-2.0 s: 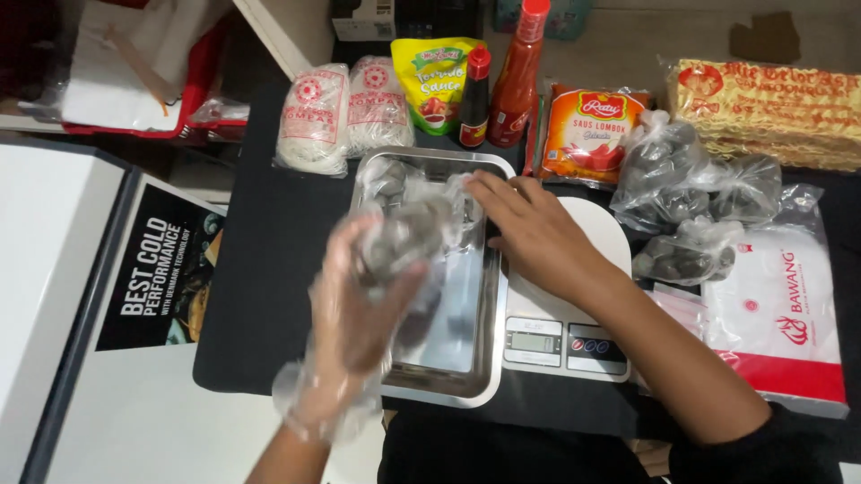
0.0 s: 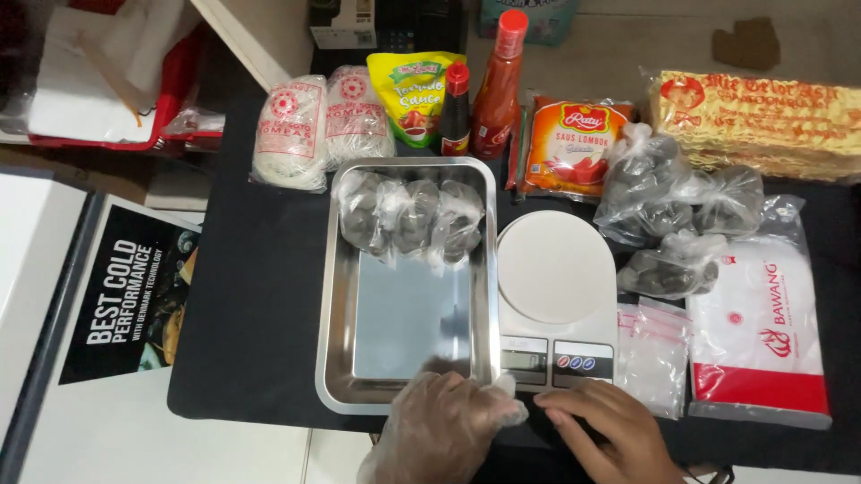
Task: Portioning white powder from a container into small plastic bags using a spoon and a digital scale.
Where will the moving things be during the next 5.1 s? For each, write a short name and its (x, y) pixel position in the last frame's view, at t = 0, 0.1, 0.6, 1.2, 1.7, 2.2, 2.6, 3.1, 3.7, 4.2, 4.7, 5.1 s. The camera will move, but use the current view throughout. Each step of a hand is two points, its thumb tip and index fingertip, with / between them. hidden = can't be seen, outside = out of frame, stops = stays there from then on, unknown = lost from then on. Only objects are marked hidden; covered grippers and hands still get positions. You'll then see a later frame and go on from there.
knotted clear bag of dark balls: (671, 269) (671, 269) (671, 269) (671, 269) (671, 269) (671, 269) (671, 271) (633, 377) (574, 436) (578, 466) (551, 439) (486, 404)
left hand: (487, 391)/(495, 397) (491, 379)/(487, 370) (492, 406)/(474, 353) (497, 404)/(519, 400) (506, 378)/(512, 351) (502, 382)/(499, 327) (486, 382)/(492, 335) (514, 410)/(532, 363) (572, 467)/(592, 444) (567, 472)/(577, 435) (543, 435)/(549, 386) (493, 403)/(492, 362)
right hand: (551, 415)/(540, 400) (553, 415)/(542, 403) (556, 420)/(544, 408) (564, 421)/(553, 404) (564, 430)/(554, 415) (669, 322)/(689, 292) (648, 294)/(692, 239) (624, 411)/(664, 330) outside/(569, 380) (590, 459)/(582, 383) (545, 446)/(552, 402) (503, 454)/(511, 429)

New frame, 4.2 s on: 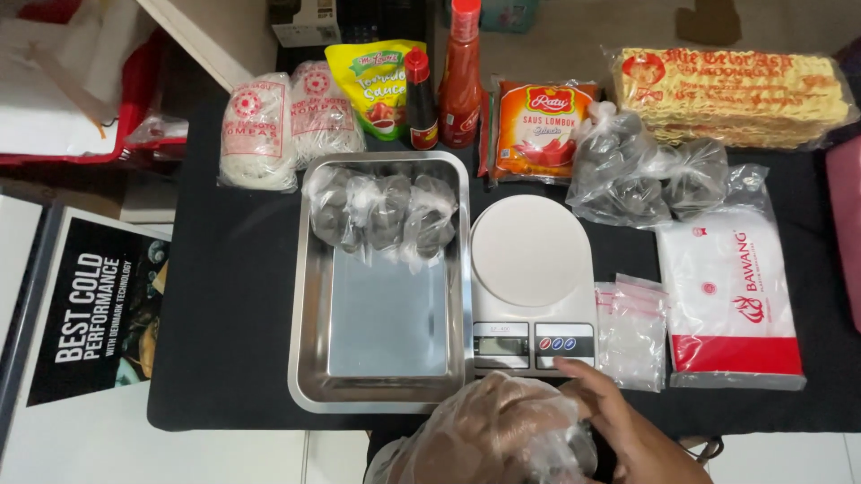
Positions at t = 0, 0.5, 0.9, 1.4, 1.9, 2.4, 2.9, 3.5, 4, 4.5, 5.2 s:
knotted clear bag of dark balls: (562, 446) (532, 421) (465, 391) (337, 276) (339, 280) (331, 293) (331, 282) (348, 273) (347, 272) (357, 280) (341, 276)
left hand: (549, 453)/(557, 415) (523, 418)/(527, 369) (473, 390)/(469, 349) (350, 304)/(319, 252) (354, 289)/(309, 245) (292, 290)/(277, 247) (339, 291)/(275, 255) (373, 277)/(303, 247) (375, 289)/(324, 250) (382, 292)/(314, 250) (354, 289)/(307, 259)
right hand: (577, 440)/(565, 365) (529, 429)/(532, 385) (487, 440)/(489, 414) (566, 366)/(576, 335) (627, 333)/(629, 305) (618, 326)/(612, 299) (603, 331)/(598, 303) (611, 331)/(602, 307) (617, 317)/(606, 294) (608, 207)/(638, 125) (586, 197)/(596, 124)

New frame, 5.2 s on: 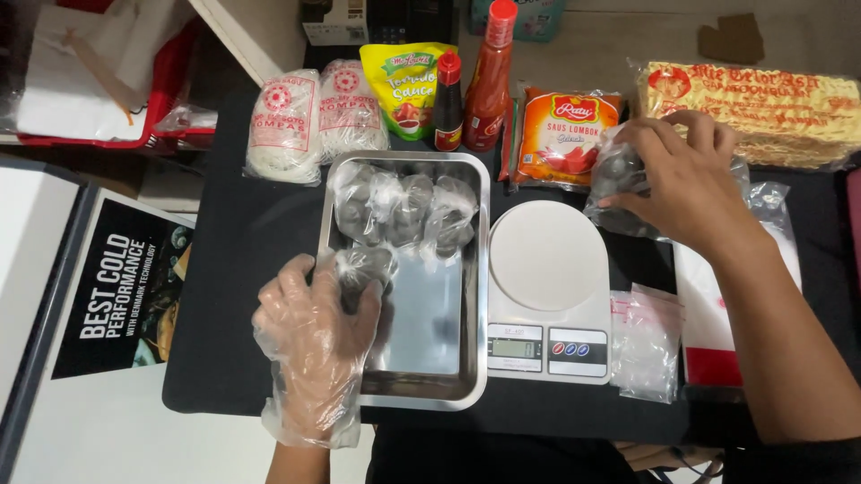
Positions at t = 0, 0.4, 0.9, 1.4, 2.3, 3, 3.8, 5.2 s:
knotted clear bag of dark balls: (362, 273) (367, 272) (367, 272) (363, 272) (344, 269) (351, 273) stops
knotted clear bag of dark balls: (622, 164) (627, 165) (669, 186) (570, 269) (376, 274) (385, 270) (400, 269) (413, 275)
left hand: (374, 287)/(330, 255) (391, 288)/(379, 256) (385, 293)/(369, 248) (376, 292)/(355, 250) (363, 298)/(343, 254) (396, 300)/(363, 276) (417, 275)/(417, 261) (452, 308)/(462, 290)
right hand: (605, 209)/(619, 138) (614, 206)/(633, 119) (653, 230)/(682, 149) (573, 307)/(565, 251) (404, 290)/(377, 289) (402, 280)/(415, 291) (453, 331)/(441, 322) (495, 380)/(485, 364)

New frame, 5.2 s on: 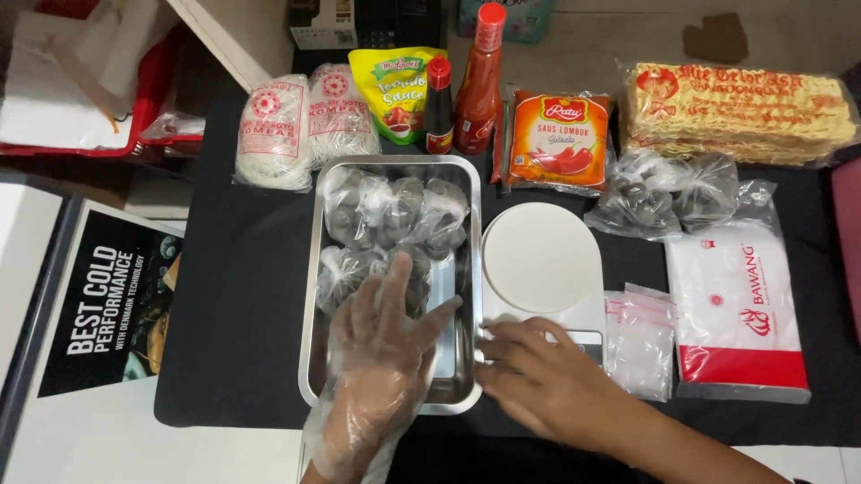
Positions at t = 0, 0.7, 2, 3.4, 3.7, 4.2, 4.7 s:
knotted clear bag of dark balls: (636, 198) (630, 193) (652, 219) (518, 424) (511, 423) (515, 409) (505, 417)
left hand: (445, 313)/(455, 295) (400, 308)/(368, 282) (398, 308)/(424, 303) (496, 465)/(491, 433) (503, 401)/(492, 401) (481, 403)/(469, 392) (477, 430)/(463, 417)
right hand: (490, 384)/(480, 369) (611, 228)/(643, 180) (635, 249)/(669, 243) (544, 437)/(549, 436) (514, 453)/(501, 441) (525, 451)/(512, 432) (527, 449)/(519, 401)

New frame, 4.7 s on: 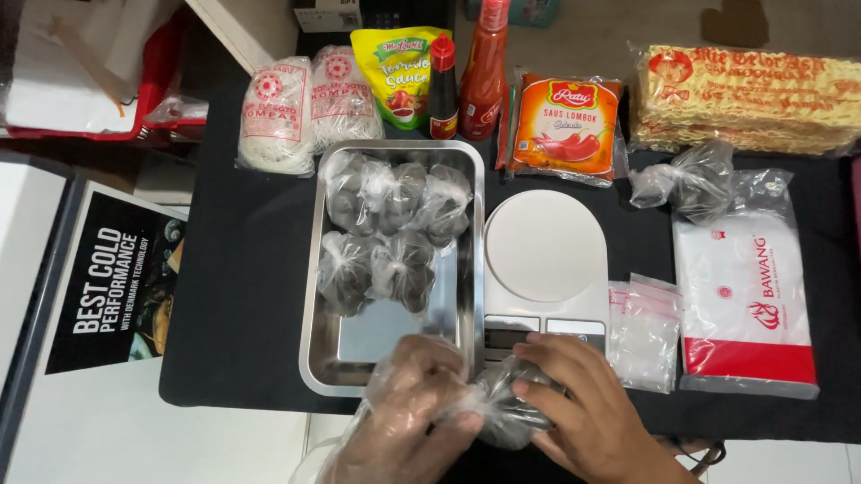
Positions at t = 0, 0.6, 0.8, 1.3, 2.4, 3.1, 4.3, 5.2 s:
knotted clear bag of dark balls: (506, 401) (483, 402) (480, 393) (448, 346) (447, 259) stops
left hand: (477, 411)/(464, 399) (456, 386)/(456, 377) (459, 372)/(461, 356) (481, 374)/(462, 335) (434, 264)/(418, 259) (443, 266)/(416, 254) (402, 313)/(463, 252) (428, 317)/(437, 270)
right hand: (528, 434)/(522, 385) (515, 433)/(485, 398) (506, 411)/(483, 380) (478, 380)/(488, 345) (455, 372)/(465, 361) (457, 366)/(465, 354) (437, 366)/(455, 369) (438, 368)/(458, 369)

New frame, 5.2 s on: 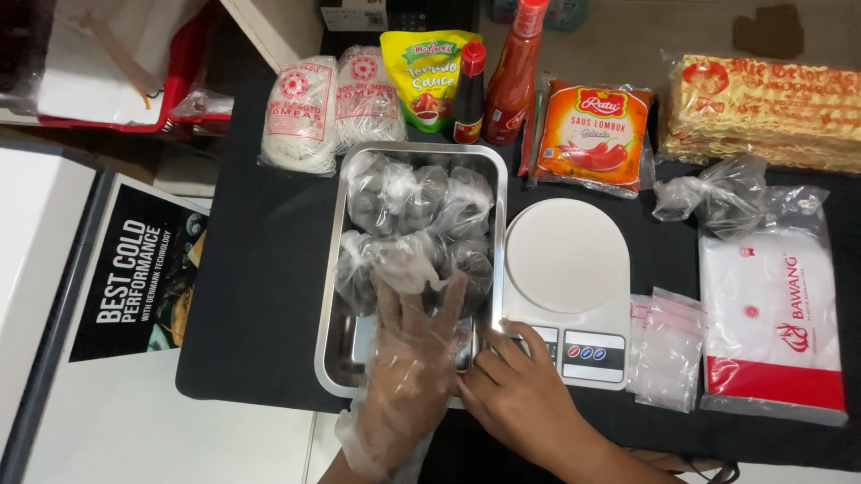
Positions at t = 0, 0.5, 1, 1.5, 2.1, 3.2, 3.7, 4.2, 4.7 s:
left hand: (447, 325)/(459, 279) (440, 277)/(430, 239) (443, 246)/(442, 250) (461, 262)/(442, 254) (461, 263)/(438, 269) (412, 306)/(429, 259) (370, 309)/(389, 290) (388, 313)/(406, 278) (373, 321)/(380, 293)
right hand: (454, 376)/(474, 378) (458, 374)/(474, 375) (467, 309)/(479, 250) (470, 314)/(470, 258) (456, 320)/(455, 255) (466, 317)/(467, 251) (581, 353)/(576, 330) (630, 348)/(621, 332) (685, 217)/(726, 173)

